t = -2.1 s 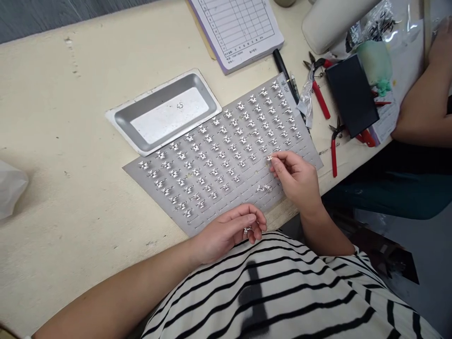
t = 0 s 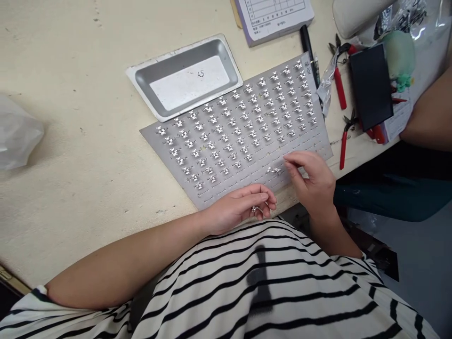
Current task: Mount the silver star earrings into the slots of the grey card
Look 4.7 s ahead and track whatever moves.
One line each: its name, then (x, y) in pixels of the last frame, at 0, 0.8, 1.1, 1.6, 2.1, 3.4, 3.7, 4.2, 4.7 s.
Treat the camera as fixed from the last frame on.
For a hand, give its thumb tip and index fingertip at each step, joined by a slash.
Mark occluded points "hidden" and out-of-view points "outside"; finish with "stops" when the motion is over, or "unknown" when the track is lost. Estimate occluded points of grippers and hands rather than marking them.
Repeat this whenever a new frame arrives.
silver star earring: (270, 169) (277, 152) (272, 145) (270, 144) (271, 145) hidden hidden hidden hidden
silver star earring: (278, 170) (278, 170) (278, 170) (278, 170) (278, 169) (261, 151) (259, 148) stops
bunch of silver star earrings: (256, 210) (255, 212) (255, 211) (255, 212) (257, 212) (254, 213) (260, 217) (233, 214) (211, 209)
left hand: (275, 193)/(275, 203) (275, 196)/(275, 205) (276, 195)/(275, 204) (275, 196)/(275, 205) (275, 196)/(275, 205) (276, 198)/(275, 205) (275, 199)/(279, 203) (234, 197)/(245, 185) (229, 206)/(237, 195)
right hand: (287, 165)/(282, 159) (271, 157)/(278, 158) (274, 153)/(274, 149) (271, 149)/(271, 145) (281, 175)/(278, 170) (261, 158)/(255, 154) (266, 159)/(263, 155) (264, 193)/(261, 189) (239, 218)/(234, 220)

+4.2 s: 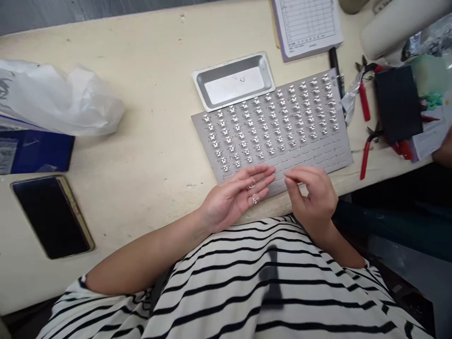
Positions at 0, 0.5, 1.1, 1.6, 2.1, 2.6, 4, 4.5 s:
bunch of silver star earrings: (254, 193) (236, 183) (215, 189) (198, 194) (202, 203) (206, 208) (207, 201) (205, 202)
silver star earring: hidden (257, 193) (233, 179) (227, 178) stops
silver star earring: hidden hidden hidden hidden hidden (230, 203) (240, 172) (240, 172)
left hand: (256, 179)/(267, 169) (253, 182)/(260, 175) (220, 192)/(228, 197) (198, 178)/(213, 184) (189, 177)/(222, 173) (229, 206)/(228, 209) (224, 194)/(228, 193) (221, 192)/(229, 180)
right hand: (283, 179)/(282, 172) (257, 198)/(254, 197) (231, 183)/(233, 179) (227, 183)/(229, 180) (217, 202)/(203, 199) (236, 204)/(222, 205) (248, 174)/(240, 170) (248, 164)/(239, 158)

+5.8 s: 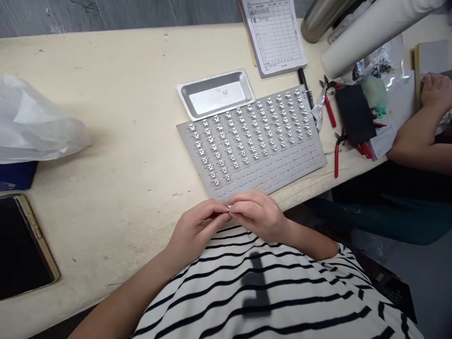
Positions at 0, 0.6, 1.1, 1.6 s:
silver star earring: (229, 208) (242, 177) (237, 174) (236, 175)
left hand: (229, 215)/(232, 217) (228, 208)/(231, 201) stops
right hand: (232, 213)/(228, 213) (246, 185)/(240, 184) (242, 179)/(236, 177) (236, 176)/(238, 174)

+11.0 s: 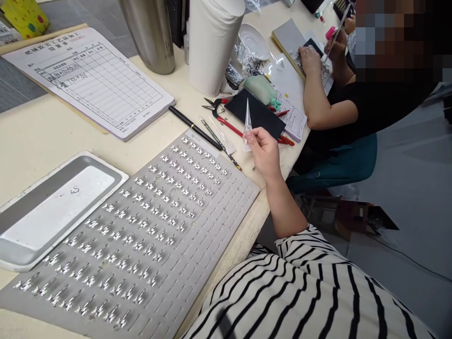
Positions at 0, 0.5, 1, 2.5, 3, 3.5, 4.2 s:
small clear plastic cone: (248, 124) (246, 127) (248, 144) hidden hidden hidden outside
right hand: (248, 130)/(247, 141) (244, 131)/(245, 140) (252, 154)/(245, 147) unknown

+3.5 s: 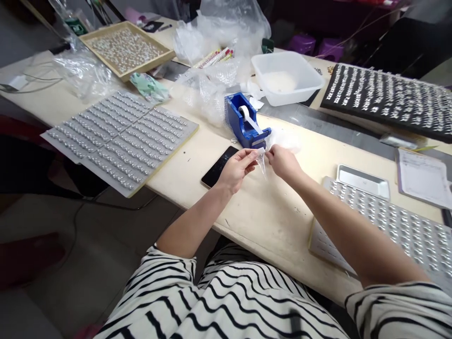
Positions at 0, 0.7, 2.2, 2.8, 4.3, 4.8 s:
small clear plastic cone: (261, 160) (355, 245) (375, 234) (375, 241) (440, 255) (377, 188)
piece of clear tape: (266, 152) (371, 238) (388, 225) (390, 230) hidden hidden
left hand: (263, 147)/(259, 152) (388, 242)/(356, 240) (396, 231)/(378, 227) (391, 235)/(375, 218) (313, 241)/(322, 232) (311, 248)/(321, 240)
right hand: (267, 149)/(270, 155) (370, 241)/(433, 233) (380, 231)/(397, 220) (381, 241)/(386, 231) (433, 250)/(433, 236) (373, 188)/(368, 180)

